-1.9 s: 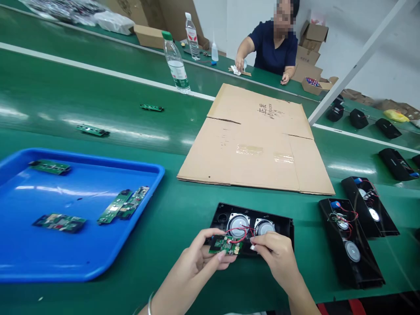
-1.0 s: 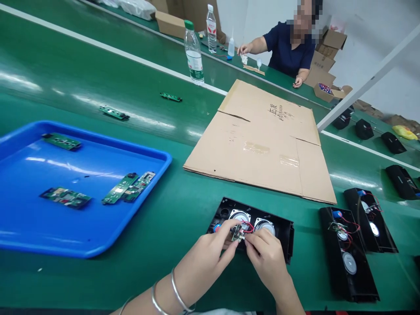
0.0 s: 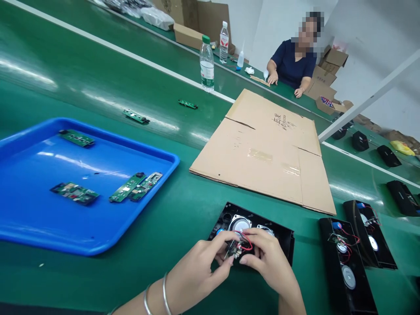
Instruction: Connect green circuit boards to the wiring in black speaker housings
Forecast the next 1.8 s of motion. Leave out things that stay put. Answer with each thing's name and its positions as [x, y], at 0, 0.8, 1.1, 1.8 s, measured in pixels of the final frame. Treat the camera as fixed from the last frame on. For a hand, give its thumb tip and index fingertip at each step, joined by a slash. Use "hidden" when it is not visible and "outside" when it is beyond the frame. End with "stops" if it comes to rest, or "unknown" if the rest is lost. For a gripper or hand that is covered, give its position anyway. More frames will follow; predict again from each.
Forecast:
green circuit board: [234, 249] [243, 236] [243, 232] [245, 238]
left hand: [230, 255]/[242, 247] [243, 241]/[249, 229] [246, 238]/[250, 228] [243, 242]/[251, 234]
right hand: [238, 256]/[237, 242] [256, 246]/[248, 247] [257, 245]/[249, 243] [257, 243]/[249, 248]

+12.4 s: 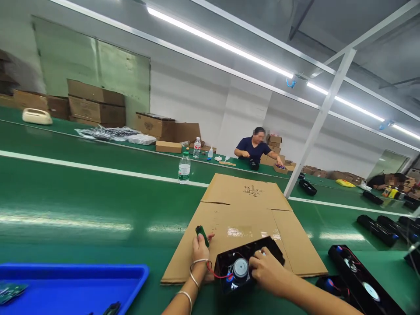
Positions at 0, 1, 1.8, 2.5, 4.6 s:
black speaker housing: [248, 264] outside stops
green circuit board: [202, 236] outside outside outside outside
left hand: [209, 230]/[208, 229] outside outside outside outside
right hand: [253, 284]/[256, 280] outside outside outside outside

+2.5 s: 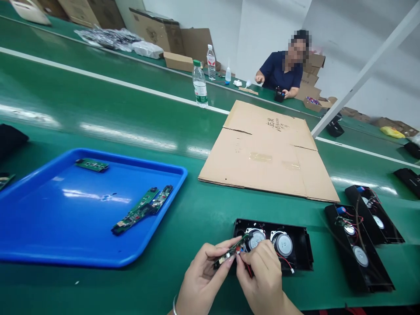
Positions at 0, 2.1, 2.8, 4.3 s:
green circuit board: [232, 250] [240, 273] [241, 253] [244, 256]
left hand: [231, 259]/[227, 259] [248, 281]/[241, 268] [247, 259]/[247, 242] [243, 257]/[258, 258]
right hand: [243, 254]/[239, 267] [269, 284]/[269, 258] [266, 261]/[257, 270] [256, 254]/[248, 252]

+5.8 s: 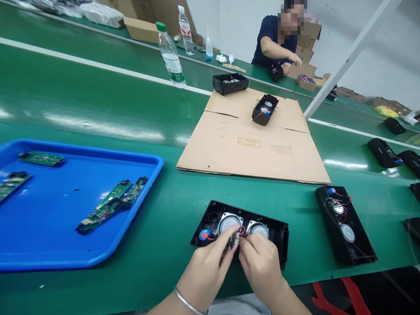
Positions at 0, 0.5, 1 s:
left hand: [232, 244]/[242, 228] [230, 240]/[243, 240] [234, 239]/[241, 233]
right hand: [244, 242]/[235, 250] [241, 239]/[236, 233] [244, 240]/[241, 228]

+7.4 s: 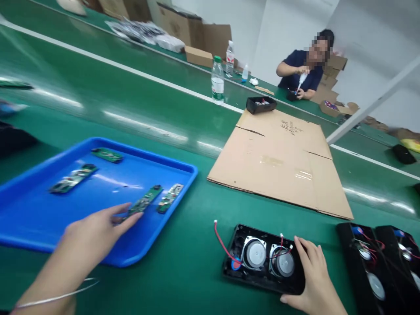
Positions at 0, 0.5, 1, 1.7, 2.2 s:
green circuit board: [172, 223] [201, 250] [192, 257] [229, 263] [220, 276]
right hand: [288, 287]/[295, 238] [280, 257]/[278, 253] [252, 246]/[251, 249] [245, 264]/[235, 260] [240, 279]/[232, 274]

